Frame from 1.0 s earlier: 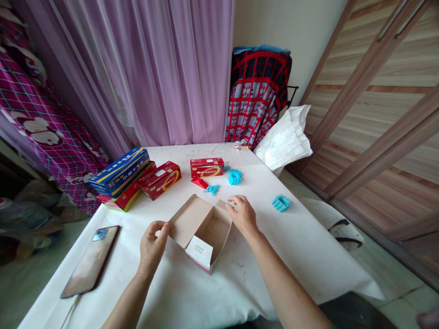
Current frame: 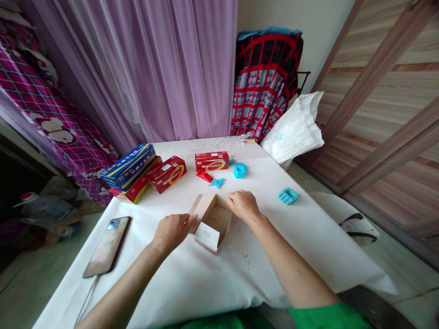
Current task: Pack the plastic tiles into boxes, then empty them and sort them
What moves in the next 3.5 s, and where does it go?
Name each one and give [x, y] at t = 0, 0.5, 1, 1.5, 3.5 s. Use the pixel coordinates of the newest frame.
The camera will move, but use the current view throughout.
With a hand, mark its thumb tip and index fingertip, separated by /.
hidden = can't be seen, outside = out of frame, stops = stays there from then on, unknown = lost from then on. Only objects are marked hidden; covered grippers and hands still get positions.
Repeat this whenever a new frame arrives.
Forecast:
red and white cardboard box: [213, 222] [214, 223] [213, 223] [203, 213] [194, 199]
left hand: [196, 215]/[190, 228] [211, 228]/[196, 232] [201, 245]/[205, 218] [190, 228]/[191, 223] [182, 215]/[183, 214]
right hand: [229, 198]/[229, 204] [229, 197]/[229, 202] [228, 196]/[227, 201] [219, 186]/[218, 192] [232, 165]/[231, 161]

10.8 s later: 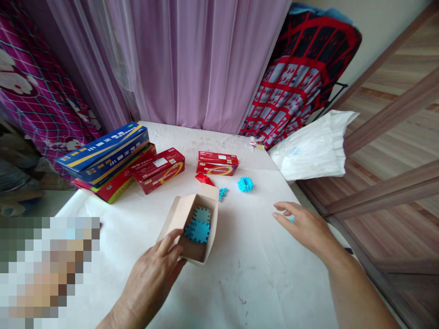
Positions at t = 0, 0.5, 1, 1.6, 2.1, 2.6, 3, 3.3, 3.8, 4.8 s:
teal door tile: [291, 218] [296, 223] [299, 222] [199, 239] [195, 247] stops
teal window tile: hidden hidden hidden [291, 227] [291, 227] [297, 226] [291, 222] [217, 214] [200, 211] [200, 211]
right hand: [276, 213]/[273, 207] [292, 228]/[299, 212] [296, 225]/[300, 212] [196, 255]/[192, 224] [278, 220]/[275, 214] [289, 230]/[295, 218] [284, 226]/[286, 214] [217, 226]/[213, 203] [240, 207]/[234, 203] [241, 190]/[246, 178]

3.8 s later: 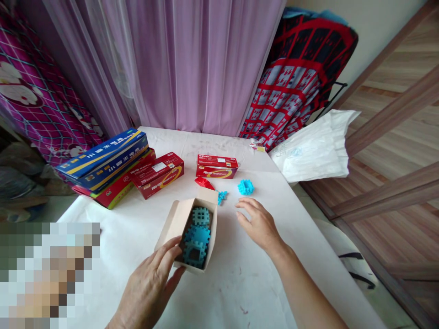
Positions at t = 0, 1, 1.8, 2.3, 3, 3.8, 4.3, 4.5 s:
stack of bright blue tiles: [246, 187] [244, 187] [207, 224] [194, 241] [199, 239] [198, 238] [196, 238] [201, 237]
right hand: [240, 210]/[234, 206] [242, 193]/[248, 180] [204, 237]/[201, 205] [197, 249]/[193, 228] [218, 208]/[219, 202] [207, 226]/[207, 230] [198, 244]/[200, 241] [207, 229]/[205, 228]

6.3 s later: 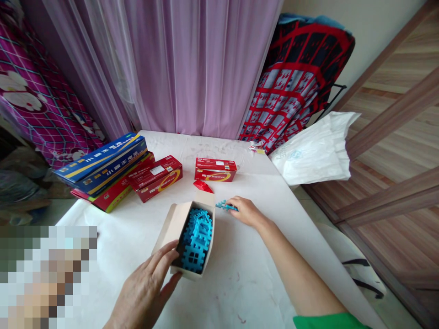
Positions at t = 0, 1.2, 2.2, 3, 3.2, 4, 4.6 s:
bunch of small blue tiles: [226, 207] [215, 206] [211, 213] [209, 229] [210, 223] [202, 223] [208, 254]
right hand: [231, 210]/[224, 207] [222, 201]/[211, 196] [221, 214]/[221, 214] [222, 226]/[220, 229] [223, 221]/[222, 223] [203, 238]/[204, 241] [225, 205]/[222, 207]

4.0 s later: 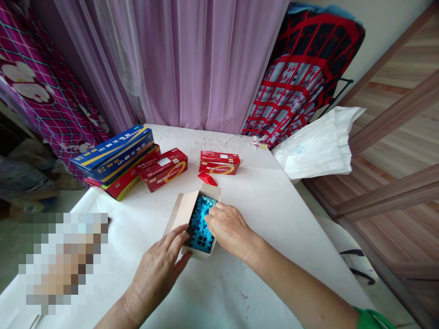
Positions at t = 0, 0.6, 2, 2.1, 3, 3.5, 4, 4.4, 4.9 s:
bunch of small blue tiles: [208, 210] [214, 238] [214, 238] [214, 238] hidden hidden hidden hidden hidden
left hand: [188, 249]/[189, 239] [184, 250]/[189, 236] [147, 247]/[151, 232] [147, 250]/[151, 234] [164, 247]/[170, 233] [163, 245]/[170, 232] [177, 178]/[175, 180] [190, 179]/[187, 178] [155, 243]/[164, 238]
right hand: [210, 224]/[210, 227] [230, 194]/[227, 197] [243, 241]/[237, 237] [245, 245]/[237, 238] [234, 247]/[217, 240] [234, 247]/[218, 238] [228, 190]/[225, 190] [226, 188]/[224, 194] [218, 252]/[212, 250]

